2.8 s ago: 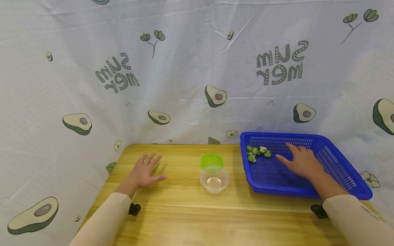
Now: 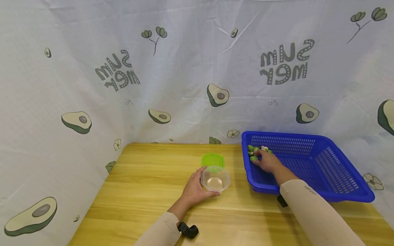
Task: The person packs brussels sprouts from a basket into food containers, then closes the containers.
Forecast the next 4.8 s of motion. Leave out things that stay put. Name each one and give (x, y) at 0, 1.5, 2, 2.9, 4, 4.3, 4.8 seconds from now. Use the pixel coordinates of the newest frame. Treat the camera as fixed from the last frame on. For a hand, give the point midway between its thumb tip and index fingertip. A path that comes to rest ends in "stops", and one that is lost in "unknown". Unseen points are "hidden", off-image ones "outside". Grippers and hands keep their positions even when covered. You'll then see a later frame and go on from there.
green brussels sprout: (254, 159) (248, 149) (225, 162) (213, 183) (218, 182) stops
right hand: (263, 160) (256, 150) (233, 163) (218, 179) (238, 144) (252, 132) (268, 131)

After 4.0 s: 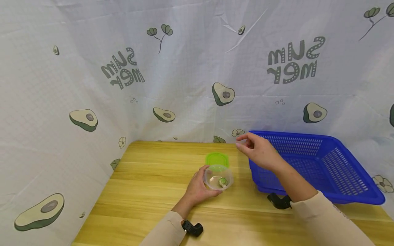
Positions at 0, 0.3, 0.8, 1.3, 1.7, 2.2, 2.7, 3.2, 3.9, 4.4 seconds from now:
pale-stemmed brussels sprout: (270, 149) (270, 149) (270, 149) (270, 149) (270, 148) (269, 147) (265, 140) (263, 138) (240, 146) (224, 165)
right hand: (244, 144) (258, 131) (275, 131) (280, 145) (282, 152) (280, 150) (273, 141) (271, 139) (247, 148) (232, 168)

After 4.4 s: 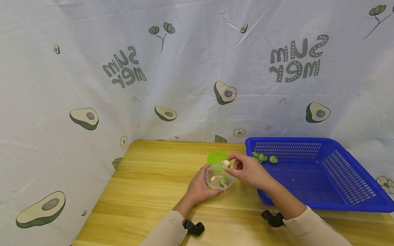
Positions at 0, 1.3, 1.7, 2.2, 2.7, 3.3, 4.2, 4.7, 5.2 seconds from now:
pale-stemmed brussels sprout: (226, 164) (217, 175) stops
green brussels sprout: (273, 160) (273, 160) (273, 160) (273, 160) (273, 160) (274, 158) (273, 159) (268, 152) (261, 146)
right hand: (234, 168) (232, 171) (247, 153) (267, 139) (279, 148) (285, 158) (285, 160) (279, 152) (270, 148)

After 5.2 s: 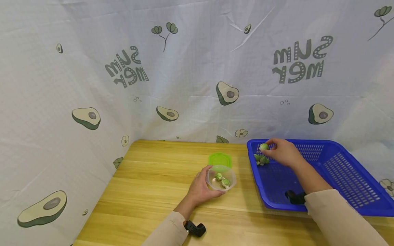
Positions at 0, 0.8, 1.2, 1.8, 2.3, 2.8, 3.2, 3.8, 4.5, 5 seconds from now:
green brussels sprout: (263, 148) (241, 155) (224, 173) (215, 181) stops
right hand: (272, 149) (249, 157) (231, 176) (225, 185) (235, 165) (260, 142) (266, 148) (266, 158) (265, 156) (263, 150)

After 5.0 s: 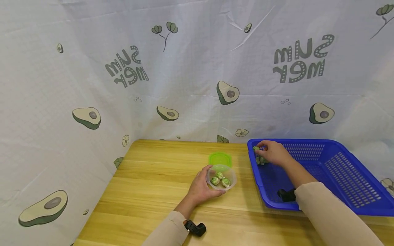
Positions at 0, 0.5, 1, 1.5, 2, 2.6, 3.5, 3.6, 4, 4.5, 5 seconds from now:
green brussels sprout: (256, 150) (256, 145) (247, 146) (228, 169) (220, 181) (220, 186) stops
right hand: (264, 150) (265, 147) (256, 150) (237, 172) (228, 184) (228, 183) (265, 135) (268, 135) (275, 142) (274, 158) (273, 161)

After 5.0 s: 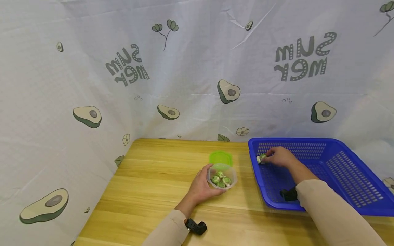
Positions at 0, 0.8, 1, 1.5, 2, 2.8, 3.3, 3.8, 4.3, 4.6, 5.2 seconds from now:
green brussels sprout: (263, 158) (261, 146) (260, 142) (249, 146) (228, 165) (219, 180) stops
right hand: (274, 160) (270, 147) (269, 144) (257, 149) (237, 168) (231, 177) (233, 172) (251, 155) (273, 144) (276, 149) (279, 159)

